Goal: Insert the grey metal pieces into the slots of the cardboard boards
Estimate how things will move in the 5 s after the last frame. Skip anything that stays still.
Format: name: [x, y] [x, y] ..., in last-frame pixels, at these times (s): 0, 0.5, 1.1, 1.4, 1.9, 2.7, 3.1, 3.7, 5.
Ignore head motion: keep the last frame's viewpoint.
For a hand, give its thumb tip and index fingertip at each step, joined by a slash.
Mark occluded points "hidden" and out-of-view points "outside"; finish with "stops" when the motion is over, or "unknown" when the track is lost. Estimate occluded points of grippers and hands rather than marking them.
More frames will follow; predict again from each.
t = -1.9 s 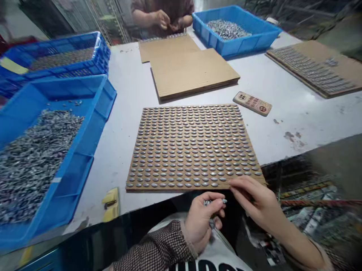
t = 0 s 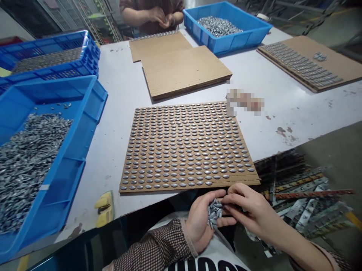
grey oval metal piece: hidden hidden hidden [225, 199] [239, 187] [242, 175] stops
left hand: [217, 194]/[225, 193] [214, 200]/[223, 206] [224, 201]/[224, 202] [226, 200]/[224, 200] [217, 191]/[226, 197] [225, 194]/[225, 200] [225, 191]/[225, 196] [221, 200]/[224, 200] [227, 201]/[225, 203]
right hand: [231, 205]/[224, 207] [244, 184]/[240, 181] [241, 179]/[233, 179] [242, 192]/[234, 186] [250, 196]/[240, 190] [252, 181]/[242, 178] [234, 205]/[227, 203] [266, 185]/[260, 180] [237, 209]/[228, 203]

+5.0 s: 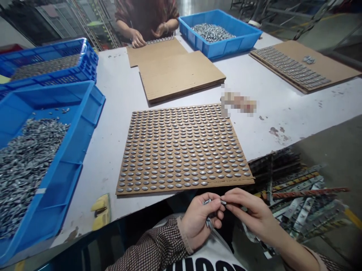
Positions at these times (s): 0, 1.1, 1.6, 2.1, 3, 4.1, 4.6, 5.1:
handful of grey metal pieces: [209, 214] [207, 215] [202, 212] [208, 208] [205, 208] [217, 212] stops
grey oval metal piece: [223, 202] [213, 182] stops
grey oval metal piece: hidden hidden [213, 202] [221, 196] [223, 181] stops
left hand: [222, 201]/[221, 203] [209, 203]/[211, 202] [211, 204]/[212, 200] [215, 198]/[218, 197] [218, 199]/[216, 201] [222, 200]/[223, 200] [218, 198]/[223, 195] [219, 194]/[230, 198]
right hand: [232, 208]/[222, 202] [219, 186]/[212, 184] [224, 195]/[216, 188] [234, 203]/[225, 200] [231, 195]/[222, 190] [241, 187]/[230, 184] [240, 189]/[230, 183] [233, 206]/[219, 200]

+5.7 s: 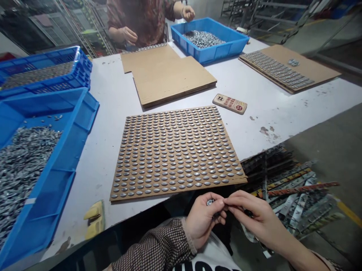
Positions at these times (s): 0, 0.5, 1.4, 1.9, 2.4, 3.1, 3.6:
handful of grey metal pieces: [210, 204] [214, 205] [216, 209] [218, 208] [217, 207] [216, 214] [197, 209]
grey oval metal piece: [224, 200] [233, 179] stops
grey oval metal piece: hidden hidden hidden [223, 201] [230, 199] [240, 178] [241, 178]
left hand: [225, 201]/[224, 204] [225, 207]/[224, 197] [215, 190]/[227, 193] [221, 194]/[224, 194] [232, 201]/[234, 207] [224, 197]/[228, 201] [201, 193]/[205, 195]
right hand: [233, 209]/[223, 205] [243, 185]/[232, 181] [229, 205]/[219, 201] [233, 205]/[227, 203] [242, 208]/[229, 205] [251, 182]/[239, 179] [258, 176]/[253, 171]

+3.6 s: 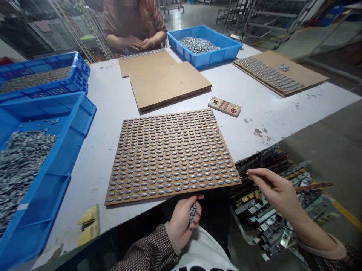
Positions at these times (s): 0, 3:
handful of grey metal pieces: [193, 212] [80, 220]
empty slotted cardboard board: [170, 84] [158, 77]
left hand: [197, 195]/[201, 198] [81, 202]/[89, 195]
right hand: [252, 178]/[247, 173] [166, 84]/[163, 85]

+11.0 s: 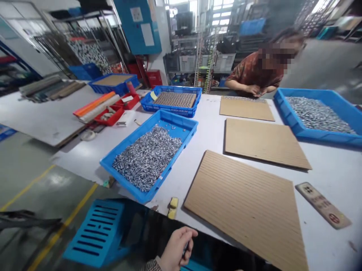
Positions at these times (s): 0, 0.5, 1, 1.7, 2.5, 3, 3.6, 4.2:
handful of grey metal pieces: [186, 248] [184, 214] [184, 190] [193, 166] [198, 156] stops
empty slotted cardboard board: [243, 203] [242, 199] stops
left hand: [193, 229]/[195, 232] [188, 179]/[188, 176] [190, 186]/[191, 181] [194, 162]/[195, 160] [200, 149]/[200, 152] stops

